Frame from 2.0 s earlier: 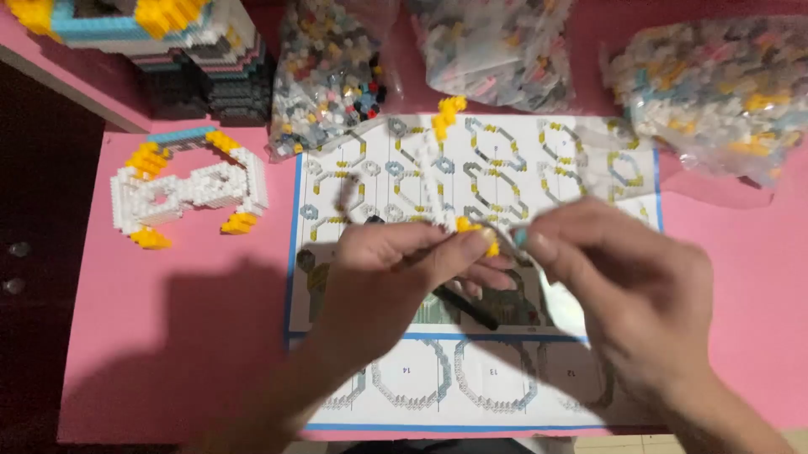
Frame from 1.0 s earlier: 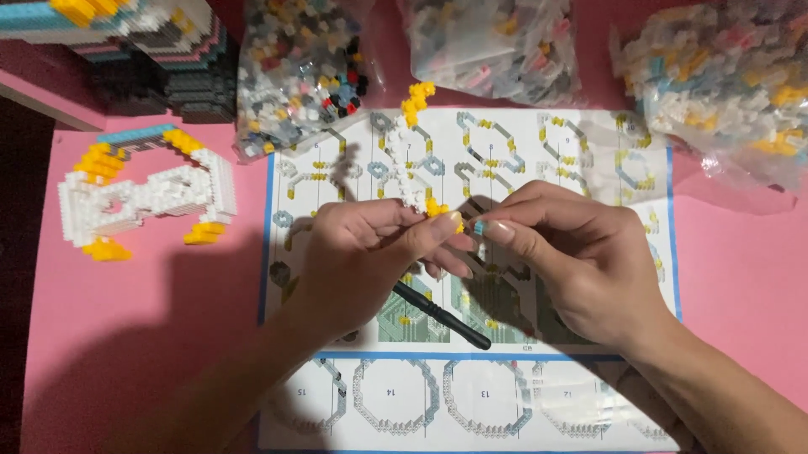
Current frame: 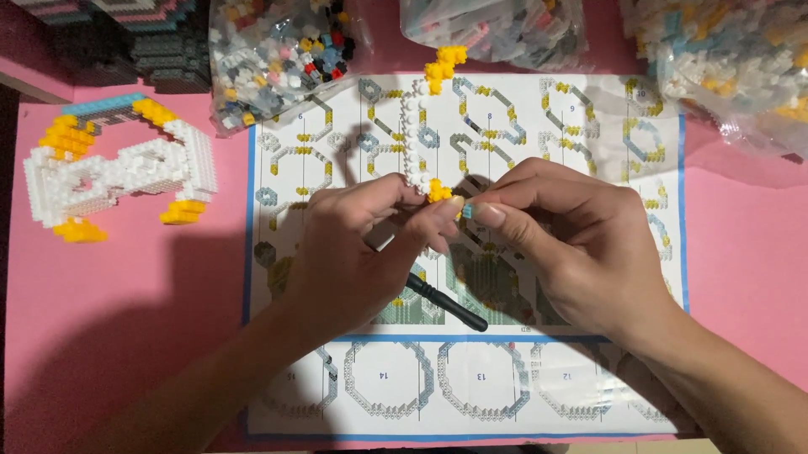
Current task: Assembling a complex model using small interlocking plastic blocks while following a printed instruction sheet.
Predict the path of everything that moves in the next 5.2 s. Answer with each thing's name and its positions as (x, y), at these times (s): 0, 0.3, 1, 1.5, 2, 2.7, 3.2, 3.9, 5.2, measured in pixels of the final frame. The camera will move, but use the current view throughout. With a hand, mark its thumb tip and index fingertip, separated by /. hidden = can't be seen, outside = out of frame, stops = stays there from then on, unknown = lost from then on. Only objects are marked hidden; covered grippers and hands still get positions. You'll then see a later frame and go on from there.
white and yellow block strip: (415, 141) (412, 141) (413, 141) (407, 142) (410, 146) (402, 165) (394, 210) (422, 266) (448, 334)
tiny light blue block: (467, 212) (466, 213) (466, 213) (463, 211) (478, 207) (503, 202) (499, 224) (534, 252) hidden
left hand: (451, 212)/(436, 242) (449, 213)/(444, 235) (449, 213)/(447, 236) (446, 208)/(439, 241) (447, 213)/(453, 240) (446, 205)/(439, 233) (467, 224)/(481, 208) (514, 267)/(527, 275) (456, 357)/(493, 345)
right hand: (484, 212)/(471, 212) (481, 214)/(472, 215) (482, 211)/(470, 217) (476, 208)/(468, 214) (476, 208)/(470, 211) (486, 222)/(475, 214) (482, 240)/(477, 241) (610, 56)/(611, 37) unknown

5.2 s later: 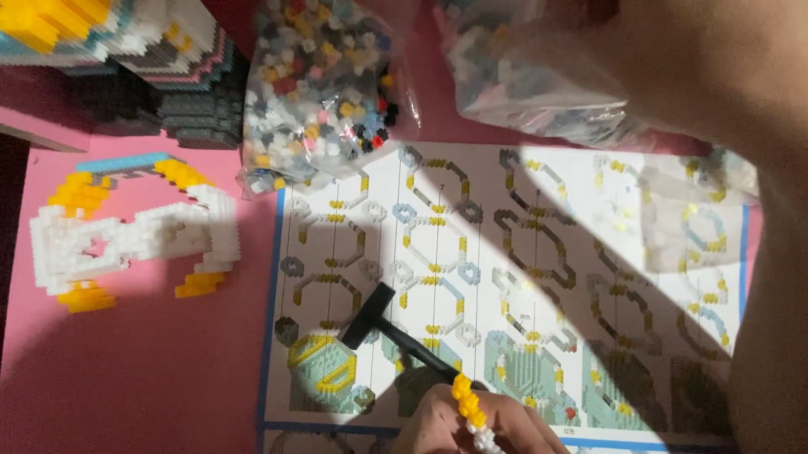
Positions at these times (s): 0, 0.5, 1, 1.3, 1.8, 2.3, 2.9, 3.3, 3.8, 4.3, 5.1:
white and yellow block strip: (482, 436) (503, 442) (577, 450) (572, 432) (571, 439) (537, 420) (684, 348) (712, 373) (706, 374) (704, 378) (678, 357)
tiny light blue block: hidden hidden (685, 413) (662, 361) (562, 376) (520, 375) (649, 263) (662, 287) (649, 295) (652, 305) (643, 299)
left hand: outside/(531, 452) (524, 449)/outside (493, 445)/(598, 392) (519, 441)/(579, 344) outside/(559, 443) (540, 439)/(538, 422) outside (489, 19)/outside (471, 31)/(496, 40) (493, 92)/(490, 95) outside

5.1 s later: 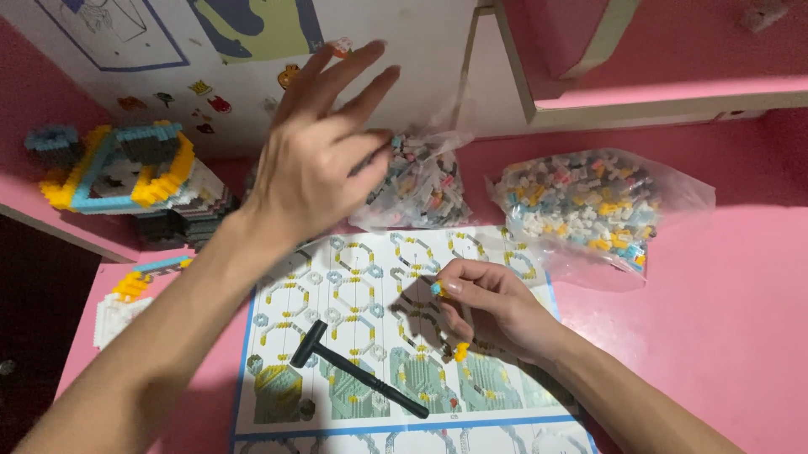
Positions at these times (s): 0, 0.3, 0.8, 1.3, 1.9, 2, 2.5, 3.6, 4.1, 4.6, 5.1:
white and yellow block strip: (460, 318) (453, 318) (448, 356) (440, 358) (423, 336) (425, 342) (432, 356) (429, 383) (428, 375) (411, 375) (415, 375)
tiny light blue block: (436, 289) (436, 286) (421, 342) (418, 367) (405, 339) (414, 332) (410, 332) (407, 386) (401, 353) (395, 341) (394, 337)
longer light blue block: hidden (402, 267) (400, 331) (399, 383) (375, 357) (372, 353) (374, 356) (382, 372) (383, 369) (372, 362) (377, 373)
left hand: (397, 144)/(395, 148) (405, 254)/(411, 255) (378, 385)/(388, 348) (399, 405)/(394, 403) (365, 354)/(392, 349) (362, 351)/(389, 343) (360, 350)/(387, 371) (367, 365)/(396, 382) (370, 360)/(397, 373) (366, 355)/(386, 384) (364, 363)/(381, 394)
right hand: (447, 286)/(448, 301) (451, 296)/(440, 298) (408, 379)/(424, 375) (401, 388)/(402, 381) (409, 348)/(384, 347) (421, 338)/(394, 329) (414, 333)/(415, 349) (415, 381)/(411, 386) (408, 356)/(402, 369) (415, 351)/(398, 347) (420, 358)/(394, 334)

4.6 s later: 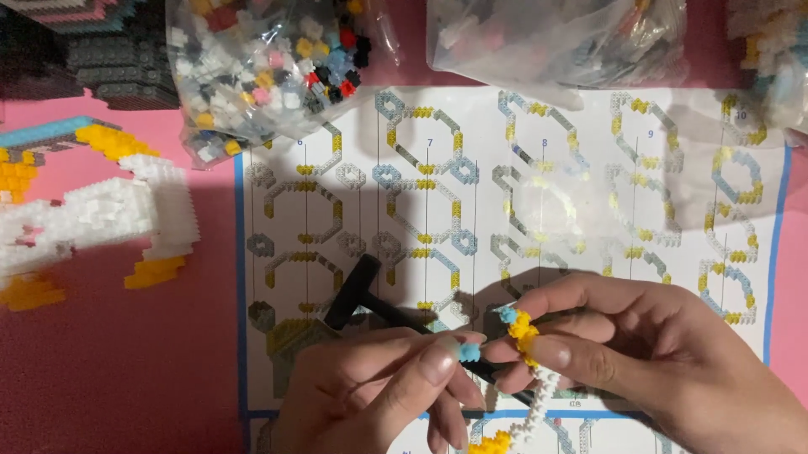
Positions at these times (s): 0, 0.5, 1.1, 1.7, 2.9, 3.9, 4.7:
white and yellow block strip: (544, 388) (556, 394) (555, 393) (556, 399) (581, 400) (569, 392) (599, 394)
tiny light blue block: (508, 315) (505, 308) (506, 312) (506, 317) (507, 345) (516, 386) (558, 385)
longer light blue block: (468, 352) (478, 373) (490, 405) (491, 409) (482, 391) (470, 372) (520, 354)
left hand: (463, 347)/(492, 387) (458, 359)/(482, 403) (479, 387)/(507, 393) (482, 393)/(505, 392) (459, 376)/(486, 388) (457, 376)/(490, 348) (481, 374)/(518, 332)
right hand: (554, 348)/(511, 325) (565, 363)/(503, 301) (561, 342)/(495, 287) (560, 343)/(496, 287) (554, 367)/(510, 328) (543, 408)/(521, 384) (571, 404)/(560, 387)

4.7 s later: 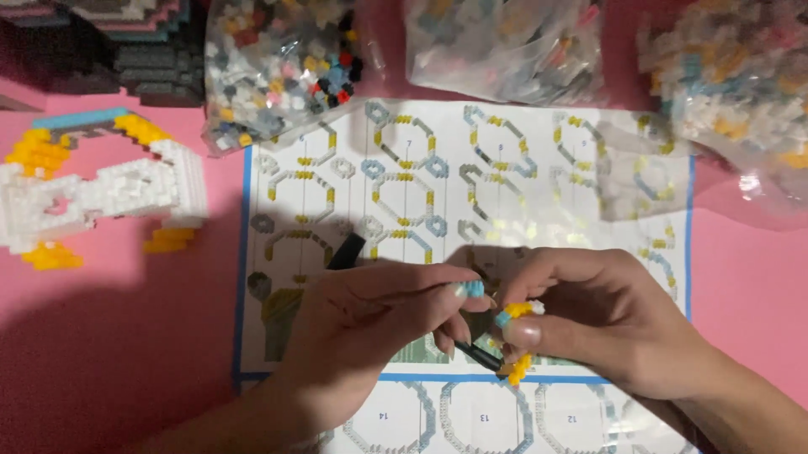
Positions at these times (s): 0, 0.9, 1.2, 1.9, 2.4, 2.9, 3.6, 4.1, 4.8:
white and yellow block strip: (533, 323) (495, 342) (494, 340) (489, 339) (491, 340) (492, 338) (496, 334) (499, 325) (527, 338)
tiny light blue block: (502, 319) (467, 324) (467, 322) (464, 322) (464, 324) (464, 323) (465, 317) (457, 311) (478, 332)
longer light blue block: (471, 289) (463, 307) (459, 307) (460, 311) (460, 312) (460, 311) (460, 307) (458, 303) (474, 323)
left hand: (440, 301)/(471, 277) (442, 317)/(459, 306) (437, 313)/(453, 304) (439, 315)/(457, 305) (440, 313)/(458, 307) (439, 311)/(457, 308) (441, 312)/(460, 301) (439, 307)/(461, 293) (460, 337)/(467, 319)
right hand: (511, 331)/(504, 322) (478, 340)/(466, 328) (478, 337)/(469, 324) (472, 337)/(463, 323) (471, 342)/(463, 325) (473, 339)/(464, 323) (473, 333)/(468, 320) (464, 325)/(461, 326) (479, 348)/(486, 332)

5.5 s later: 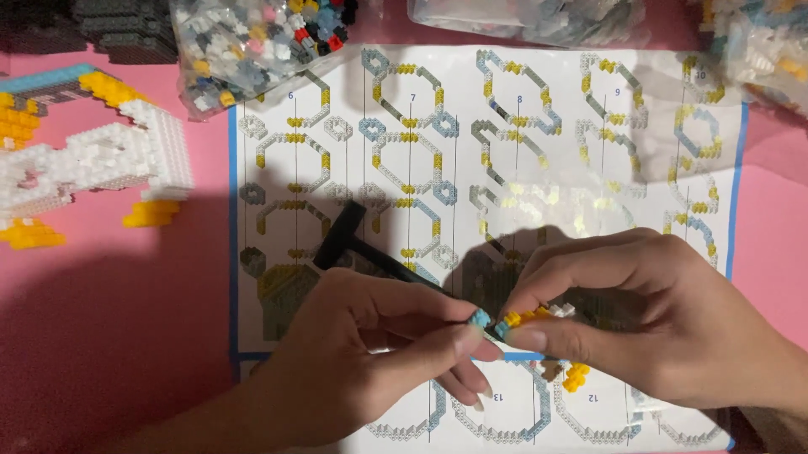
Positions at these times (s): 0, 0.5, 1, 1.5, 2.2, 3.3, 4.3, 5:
white and yellow block strip: (563, 320) (548, 329) (541, 328) (539, 324) (540, 324) (559, 326) (629, 297) (666, 306)
tiny light blue block: (501, 329) (493, 337) (493, 336) (494, 336) (492, 333) (501, 320) (589, 217) (604, 229)
longer light blue block: (480, 319) (479, 326) (482, 326) (484, 325) (482, 324) (492, 314) (570, 220) (585, 230)
left hand: (472, 336)/(494, 346) (474, 344)/(487, 359) (473, 345)/(487, 351) (470, 346)/(497, 336) (467, 343)/(492, 337) (472, 320)/(480, 325) (577, 121)/(580, 65) outside
right hand: (518, 340)/(505, 333) (507, 350)/(499, 338) (509, 346)/(501, 332) (508, 342)/(501, 337) (499, 346)/(501, 337) (505, 339)/(501, 325) (592, 229)/(578, 245) (610, 243)/(595, 253)

